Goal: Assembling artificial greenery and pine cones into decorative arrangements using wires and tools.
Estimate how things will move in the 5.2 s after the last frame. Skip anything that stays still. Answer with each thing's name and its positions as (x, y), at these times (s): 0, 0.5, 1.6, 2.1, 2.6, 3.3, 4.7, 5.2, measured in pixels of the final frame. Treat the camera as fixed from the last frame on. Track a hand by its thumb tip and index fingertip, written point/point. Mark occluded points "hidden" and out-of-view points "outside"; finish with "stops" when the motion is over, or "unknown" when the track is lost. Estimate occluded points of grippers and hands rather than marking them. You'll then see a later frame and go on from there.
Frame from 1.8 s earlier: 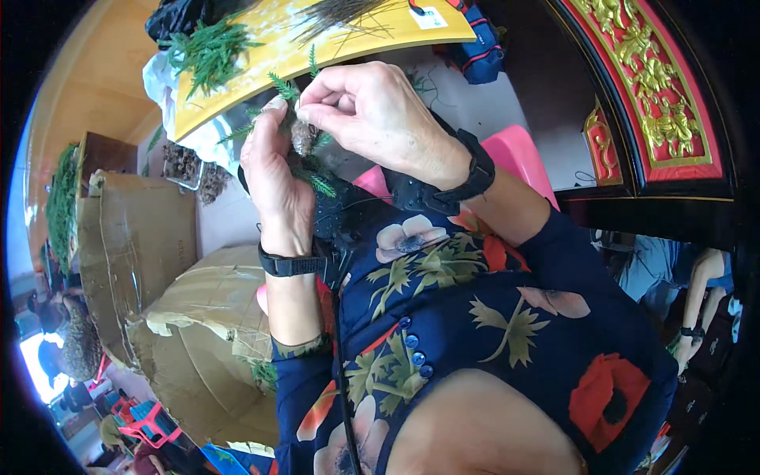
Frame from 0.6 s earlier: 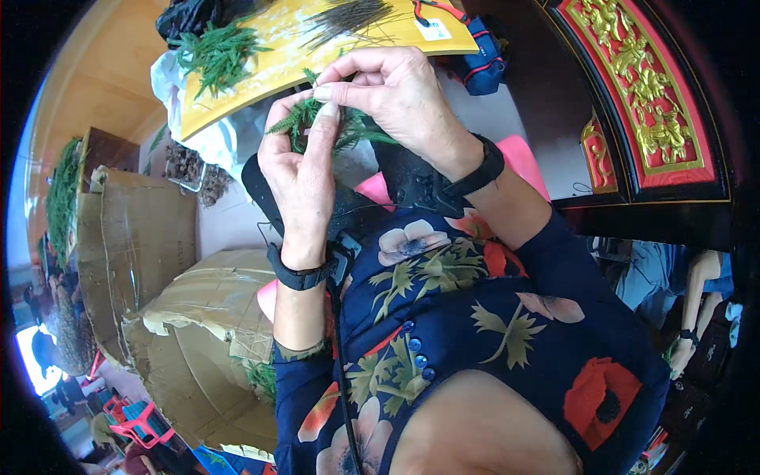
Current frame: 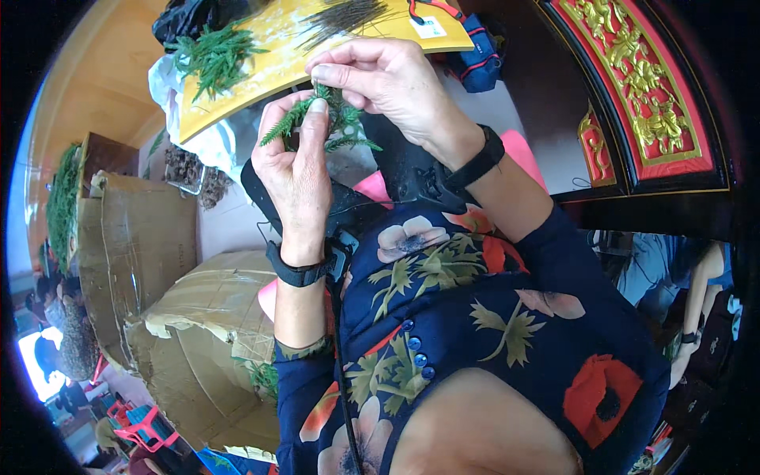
pine cone ornament with green sprigs: (321, 121) (319, 137) (320, 174) (306, 140) (303, 133) (288, 146) (267, 178) (259, 151)
red and black needle-nose pliers: (427, 6) (427, 6) (427, 6) (427, 6) (423, 4) (424, 8) (161, 169) (190, 151)
left hand: (318, 105)/(318, 97) (297, 105)/(299, 94) (303, 125)/(317, 126) (288, 113)/(287, 107) (287, 110)/(286, 107) (256, 116)/(272, 109) (232, 131)/(248, 128) (235, 117)/(237, 110)
right hand: (320, 75)/(310, 68) (337, 100)/(333, 94) (316, 110)/(333, 97) (374, 36)/(384, 31) (417, 22)/(441, 9) (429, 21)/(444, 13) (322, 81)/(285, 61) (321, 94)/(328, 73)

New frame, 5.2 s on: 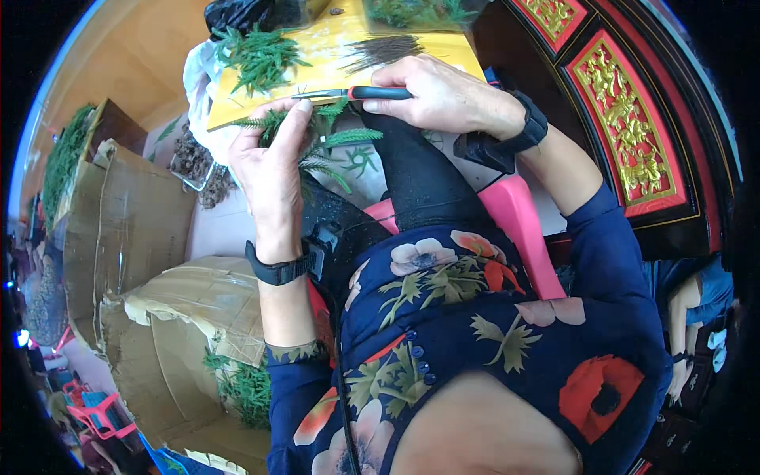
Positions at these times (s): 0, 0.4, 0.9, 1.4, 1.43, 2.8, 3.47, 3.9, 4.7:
pine cone ornament with green sprigs: (311, 145) (312, 158) (323, 174) (316, 146) (315, 147) (308, 163) (296, 142) stops
red and black needle-nose pliers: (354, 93) (359, 80) (360, 84) (365, 71) (367, 70) (358, 80) (348, 89) (343, 98) (332, 89)
left hand: (299, 106)/(299, 102) (294, 117)/(303, 111) (304, 120)/(318, 114) (299, 106)/(298, 100) (297, 107)/(298, 101) (293, 113)/(305, 111) (285, 107)/(279, 100) (282, 106)/(277, 100) (285, 113)/(280, 107)
right hand: (374, 109)/(380, 93) (372, 98)/(362, 58) (373, 93)/(354, 60) (372, 93)/(367, 66) (373, 92)/(368, 65) (364, 91)/(349, 57) (361, 112)/(362, 90) (351, 122)/(354, 98) (351, 84)/(356, 55)

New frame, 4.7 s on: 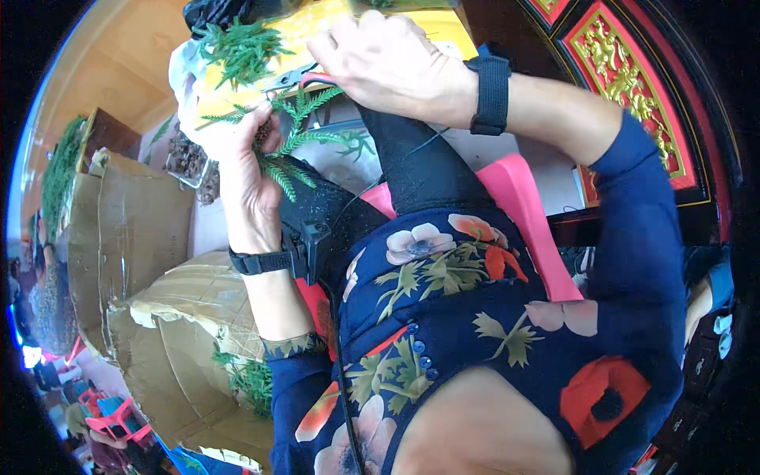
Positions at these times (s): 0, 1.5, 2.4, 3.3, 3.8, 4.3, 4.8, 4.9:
pine cone ornament with green sprigs: (280, 140) (275, 132) (273, 137) (281, 134) (309, 43) outside hidden hidden
red and black needle-nose pliers: (303, 78) (310, 78) (301, 79) (312, 81) (352, 18) (465, 23) (447, 31) (443, 30)
right hand: (329, 70)/(331, 40) (343, 107)/(332, 89) (329, 99)/(319, 78) (341, 94)/(327, 75) (356, 36)/(364, 28) outside/(438, 8) (432, 45)/(465, 28) (429, 45)/(459, 29)

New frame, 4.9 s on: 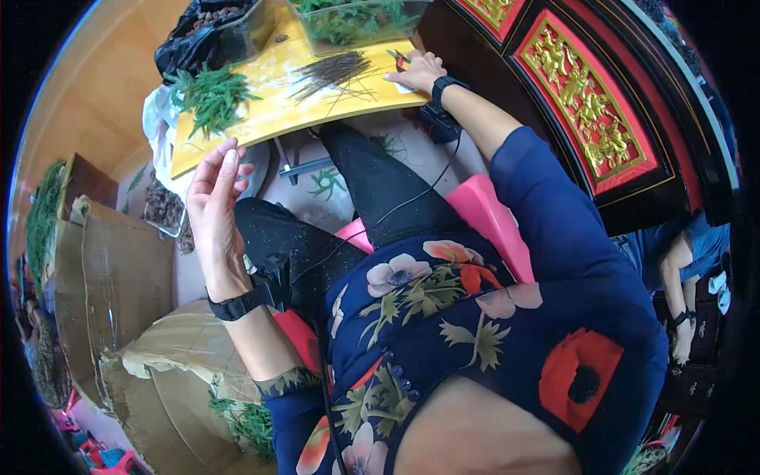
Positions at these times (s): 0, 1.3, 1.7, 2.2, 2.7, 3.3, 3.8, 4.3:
small brown pine cone: (280, 38) (280, 38) (274, 40) (266, 43) (274, 125) (283, 140) (283, 147) (283, 148)
thin brown wire: hidden (345, 84) (346, 85) (336, 103) (307, 128) (304, 149) (299, 152) (298, 152)
left hand: (232, 151)/(233, 143) (253, 112)/(251, 111) (277, 51)/(269, 46) (268, 52)/(261, 52) (269, 139)/(266, 132) (281, 150)/(271, 129) (280, 159)/(271, 135) (281, 158)/(274, 135)
right hand: (388, 78)/(417, 57) (352, 69)/(355, 67) (361, 92)/(362, 94) (343, 111)/(342, 107) (320, 131)/(315, 125) (323, 155)/(324, 148) stops

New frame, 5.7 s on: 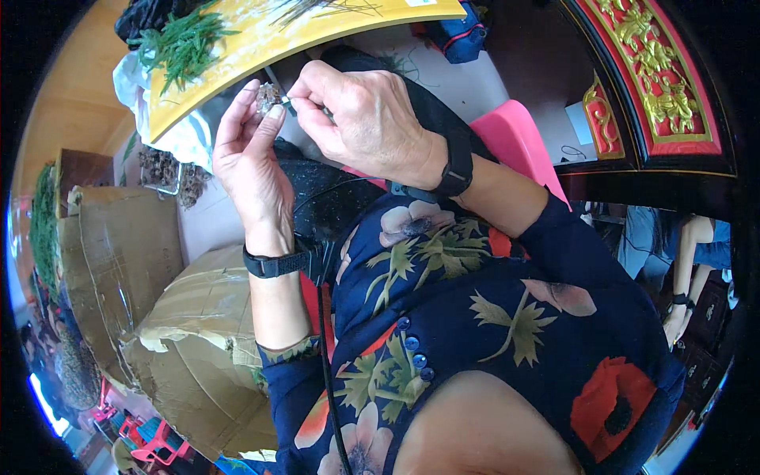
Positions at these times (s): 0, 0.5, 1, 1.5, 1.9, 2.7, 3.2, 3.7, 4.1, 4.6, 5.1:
small brown pine cone: (268, 97) (275, 96) (276, 94) (268, 100) (277, 102) (285, 100) (274, 104) (266, 106) (271, 106) (291, 114) (282, 111)
thin brown wire: (283, 102) (282, 95) (286, 94) (287, 99) (289, 102) (293, 100) (285, 104) (284, 103) (288, 97) (297, 95) (277, 99)
left hand: (279, 112)/(248, 87) (282, 108)/(261, 88) (265, 105)/(263, 80) (250, 103)/(259, 78) (255, 104)/(263, 80) (260, 102)/(268, 81) (246, 110)/(258, 88) (241, 115)/(249, 93) (244, 114)/(256, 91) (259, 113)/(279, 99) (259, 113)/(261, 95)

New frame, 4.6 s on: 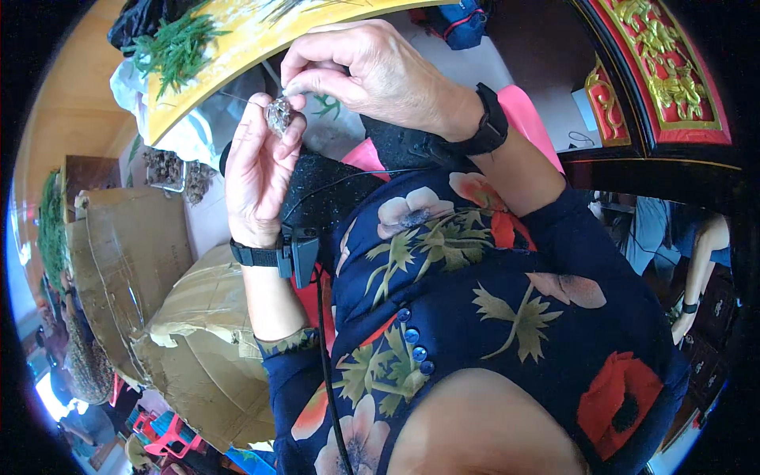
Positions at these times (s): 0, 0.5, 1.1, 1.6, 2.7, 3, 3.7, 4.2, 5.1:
small brown pine cone: (279, 114) (271, 111) (282, 109) (280, 113) (282, 111) (284, 109) (264, 104) (275, 116) (286, 104)
thin brown wire: (283, 95) (266, 99) (268, 85) (275, 77) (281, 100) (280, 97) (277, 91) (274, 97) (291, 93)
left hand: (248, 115)/(266, 100) (248, 114)/(250, 96) (265, 100)/(276, 84) (265, 104)/(288, 102) (272, 105)/(289, 111) (273, 101)/(288, 105) (264, 97)/(277, 91) (288, 107)/(294, 107) (268, 108)/(258, 108)
right hand: (299, 82)/(297, 72) (275, 95)/(271, 88) (268, 89)/(267, 90) (281, 88)/(282, 91) (302, 91)/(285, 89) (297, 90)/(287, 84) (296, 67)/(280, 62) (294, 93)/(287, 82) (298, 80)/(292, 90)

